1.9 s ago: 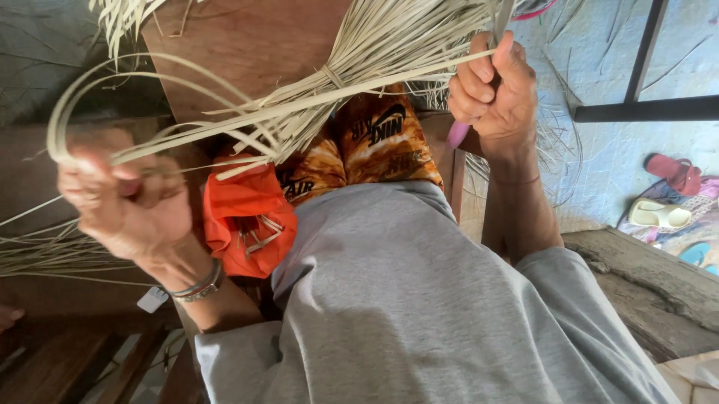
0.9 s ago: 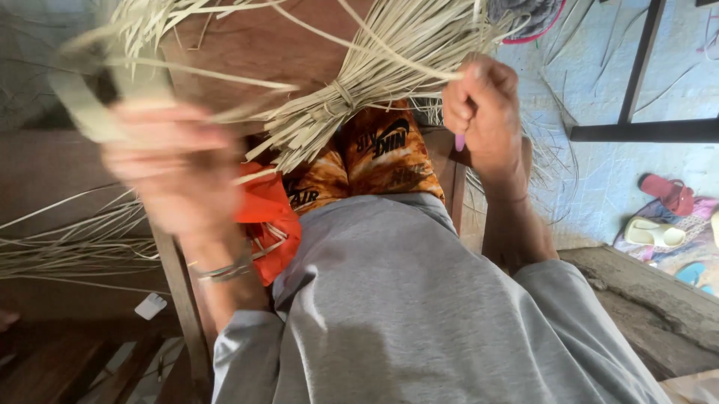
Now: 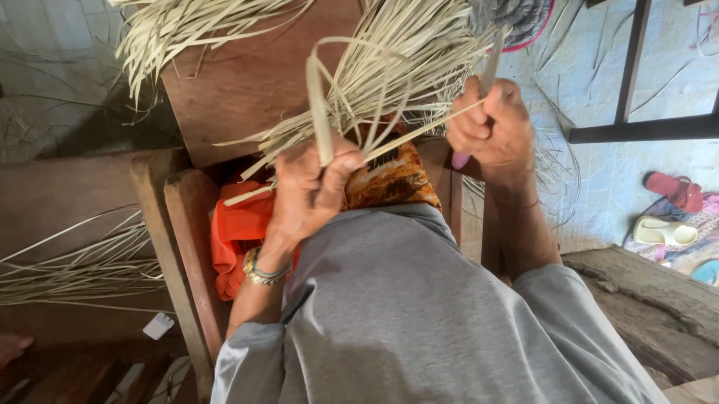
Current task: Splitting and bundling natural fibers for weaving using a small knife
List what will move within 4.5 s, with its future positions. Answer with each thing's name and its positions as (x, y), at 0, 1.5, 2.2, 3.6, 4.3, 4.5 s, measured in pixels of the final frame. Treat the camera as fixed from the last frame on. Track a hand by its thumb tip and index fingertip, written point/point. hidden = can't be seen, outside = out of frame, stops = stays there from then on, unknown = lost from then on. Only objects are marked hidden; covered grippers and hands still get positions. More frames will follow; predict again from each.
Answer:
small knife with purple handle: (482, 95) hidden (420, 108) (428, 124) (491, 111) (501, 113)
handful of long pale fiber strips: (343, 123) (396, 57) (403, 83) (433, 99) (406, 147) (389, 147)
left hand: (354, 154)/(360, 162) (194, 93)/(209, 74) (378, 108)/(388, 108) (418, 129)/(419, 139) (351, 162)/(361, 174) (319, 165)/(327, 170)
right hand: (490, 97)/(480, 126) (648, 37)/(625, 49) (418, 120)/(419, 129) (421, 125)/(424, 142) (504, 110)/(487, 141) (517, 104)/(497, 137)

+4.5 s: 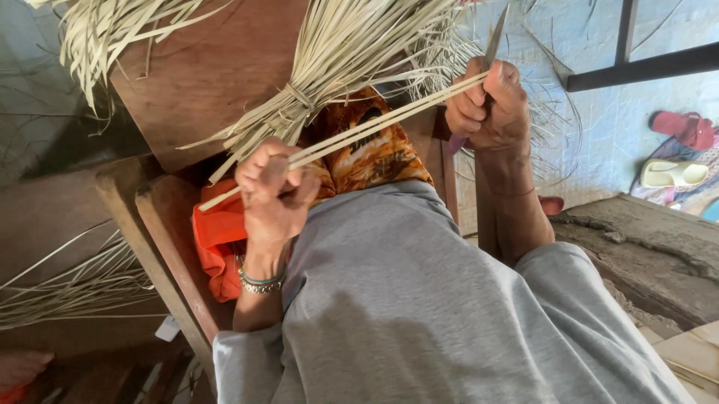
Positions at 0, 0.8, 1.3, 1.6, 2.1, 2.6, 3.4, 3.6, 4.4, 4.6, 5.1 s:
small knife with purple handle: (481, 79) (477, 73) (437, 71) (429, 77) (439, 82) (433, 71) (441, 82) (446, 81) (440, 95) (451, 102) (461, 103)
handful of long pale fiber strips: (359, 132) (260, 89) (420, 59) (411, 66) (402, 76) (363, 57) (421, 60) (406, 69) (367, 50) (392, 53) (428, 53)
left hand: (287, 161)/(295, 167) (120, 171)/(134, 187) (418, 76)/(408, 92) (409, 76)/(399, 91) (376, 95)/(383, 116) (358, 74)/(366, 67) (409, 79)/(399, 107) (393, 91)/(389, 116) (370, 88)/(373, 99) (394, 94)/(397, 101) (424, 85)/(427, 84)
right hand: (496, 67)/(479, 105) (491, 54)/(473, 93) (435, 71)/(441, 111) (425, 76)/(433, 109) (441, 77)/(438, 109) (434, 62)/(433, 97) (434, 78)/(435, 107) (447, 74)/(442, 106) (437, 81)/(427, 102) (421, 97)/(420, 102) (434, 93)/(435, 110)

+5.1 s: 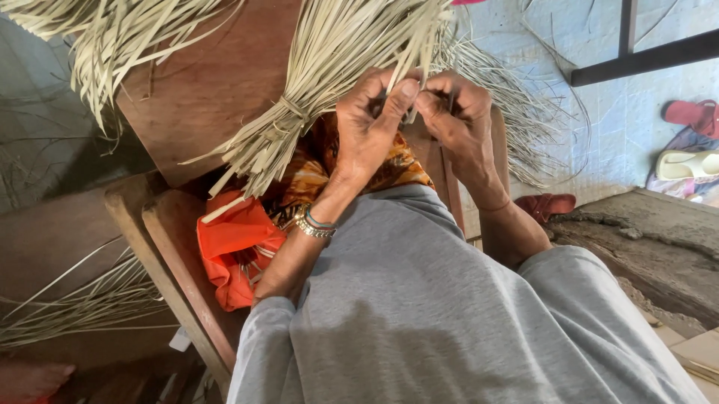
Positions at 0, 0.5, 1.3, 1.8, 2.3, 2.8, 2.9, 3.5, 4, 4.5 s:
small knife with purple handle: (449, 103) (463, 96) (463, 94) (471, 92) (474, 89) (477, 88) (477, 88) (471, 94) (467, 97) (447, 100)
handful of long pale fiber strips: (413, 56) (416, 55) (422, 60) (426, 53) (429, 51) (430, 49) (429, 49) (423, 44) (423, 40) (414, 33)
left hand: (412, 88)/(415, 86) (420, 83)/(418, 82) (430, 84)/(424, 91) (429, 68)/(423, 71) (435, 74)/(427, 87) (432, 66)/(424, 78) (429, 62)/(424, 72) (415, 42)/(416, 45) (404, 31)/(414, 36) (424, 64)/(431, 61)
right hand: (422, 95)/(425, 112) (426, 95)/(428, 116) (433, 99)/(442, 115) (437, 100)/(442, 113) (439, 97)/(444, 109) (441, 95)/(448, 107) (441, 96)/(448, 109) (438, 102)/(447, 114) (438, 105)/(448, 117) (437, 88)/(426, 96)

